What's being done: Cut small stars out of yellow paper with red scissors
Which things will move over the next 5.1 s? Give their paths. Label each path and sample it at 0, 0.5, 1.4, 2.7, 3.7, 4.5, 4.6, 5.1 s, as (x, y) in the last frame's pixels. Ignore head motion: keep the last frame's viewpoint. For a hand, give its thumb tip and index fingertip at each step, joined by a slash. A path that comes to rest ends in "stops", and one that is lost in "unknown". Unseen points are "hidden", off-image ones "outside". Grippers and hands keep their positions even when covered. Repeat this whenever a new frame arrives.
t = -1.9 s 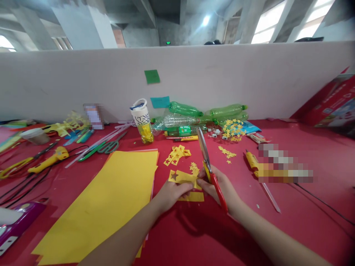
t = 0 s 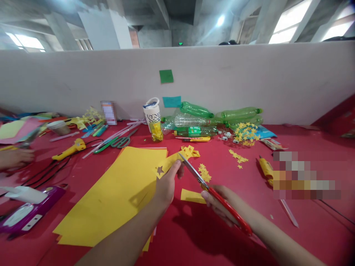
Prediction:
yellow paper strip with star cutout: (168, 164) (168, 164) (181, 160) (180, 169) (178, 161) (168, 166) (167, 166) (164, 155)
left hand: (179, 161)/(182, 170) (179, 161)/(182, 169) (179, 158)/(179, 153) (183, 161)/(181, 167) (178, 158)/(182, 160) (179, 158)/(183, 176) (177, 159)/(182, 175) (173, 156)/(177, 165)
right hand: (200, 194)/(209, 205) (200, 194)/(211, 206) (202, 187)/(216, 197) (200, 190)/(209, 206) (207, 185)/(213, 205) (196, 193)/(205, 209) (196, 194)/(206, 209) (196, 193)/(207, 207)

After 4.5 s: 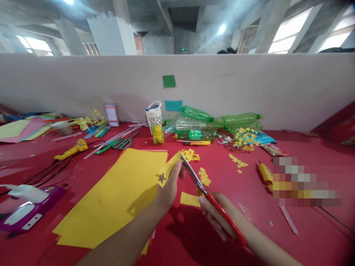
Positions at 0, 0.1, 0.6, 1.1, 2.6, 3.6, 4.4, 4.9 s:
yellow paper strip with star cutout: (169, 168) (169, 168) (166, 157) (164, 153) (167, 150) (166, 163) (166, 163) (170, 151)
left hand: (180, 161)/(183, 178) (178, 161)/(183, 178) (174, 159)/(178, 168) (175, 159)/(177, 168) (173, 157)/(174, 166) (177, 161)/(178, 173) (177, 162)/(179, 174) (174, 158)/(173, 167)
right hand: (196, 196)/(205, 212) (196, 197)/(205, 212) (196, 196)/(207, 210) (198, 197)/(208, 212) (202, 196)/(214, 211) (204, 197)/(210, 211) (202, 195)/(212, 211) (201, 195)/(213, 210)

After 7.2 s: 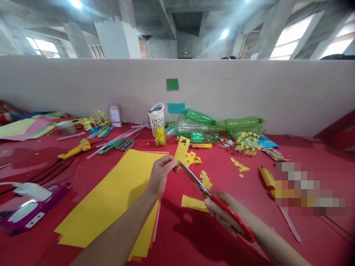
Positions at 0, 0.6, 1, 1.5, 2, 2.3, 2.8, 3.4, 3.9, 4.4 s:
yellow paper strip with star cutout: (182, 150) (173, 152) (174, 152) (175, 153) (177, 151) (185, 152) (187, 155) (190, 162) (190, 165) (190, 165)
left hand: (176, 161)/(177, 168) (181, 164)/(182, 174) (181, 165)/(181, 174) (180, 165)/(181, 173) (179, 164)/(180, 173) (176, 160)/(177, 167) stops

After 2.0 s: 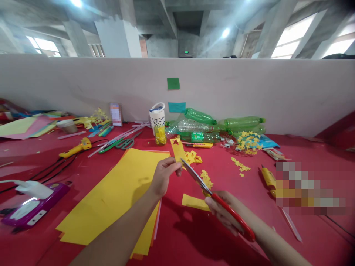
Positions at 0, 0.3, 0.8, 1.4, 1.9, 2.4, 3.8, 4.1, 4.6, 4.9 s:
yellow paper strip with star cutout: (178, 150) (186, 151) (188, 154) (191, 161) (191, 164) (191, 164) (189, 153) (189, 153) (192, 160) (190, 164)
left hand: (180, 163)/(181, 171) (177, 159)/(178, 166) (179, 160)/(180, 166) (177, 159)/(178, 166) (178, 160)/(179, 167) (178, 161)/(178, 167) (183, 163)/(182, 171) (182, 163)/(182, 171) (178, 160)/(179, 166) (179, 159)/(179, 162)

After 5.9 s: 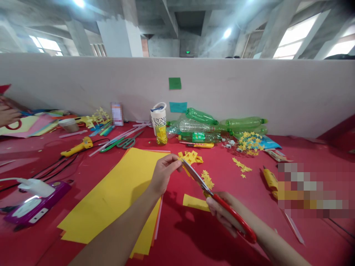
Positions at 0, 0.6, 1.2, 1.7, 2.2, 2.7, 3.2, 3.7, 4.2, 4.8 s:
red-handled scissors: (210, 193) (211, 193) (211, 193) (211, 193) (210, 193) (210, 193) (210, 193) (211, 189) (228, 172) (230, 172)
yellow paper strip with star cutout: (187, 167) (188, 169) (188, 169) (191, 164) (192, 166) (192, 167) (194, 170) (205, 184) stops
small yellow paper star: hidden hidden hidden hidden hidden hidden (180, 159) (182, 163) (199, 176) hidden
left hand: (180, 161)/(181, 166) (179, 163)/(179, 166) (179, 162)/(179, 167) (180, 162)/(182, 171) (182, 163)/(183, 172) (181, 163)/(182, 172) (182, 164)/(182, 172) (180, 164)/(180, 172) (198, 174)/(195, 184) (209, 179)/(207, 173)
right hand: (204, 199)/(215, 213) (205, 199)/(217, 214) (204, 199)/(217, 212) (205, 200)/(215, 214) (204, 199)/(215, 214) (204, 199)/(217, 213) (204, 198)/(216, 214) (205, 195)/(215, 208) (219, 176)/(226, 182) (225, 174)/(229, 179)

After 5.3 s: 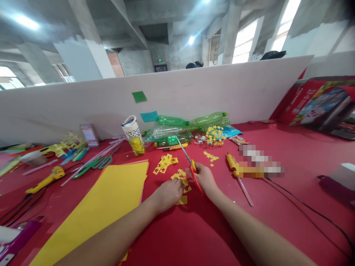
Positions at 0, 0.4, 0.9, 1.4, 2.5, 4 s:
red-handled scissors: (192, 167) (193, 165) (181, 179) (184, 176) (177, 187) (175, 188)
yellow paper strip with star cutout: (183, 185) (164, 168) (172, 181) (175, 185) (150, 165) (154, 166)
left hand: (180, 192)/(183, 192) (163, 170)/(162, 172) (171, 180)/(168, 182) (171, 184)/(170, 185) (147, 167)/(147, 170) (150, 172)/(152, 175)
right hand: (190, 172)/(194, 174) (189, 170)/(194, 174) (174, 186)/(181, 189) (177, 184)/(183, 186) (173, 195)/(187, 195) (171, 198)/(183, 202)

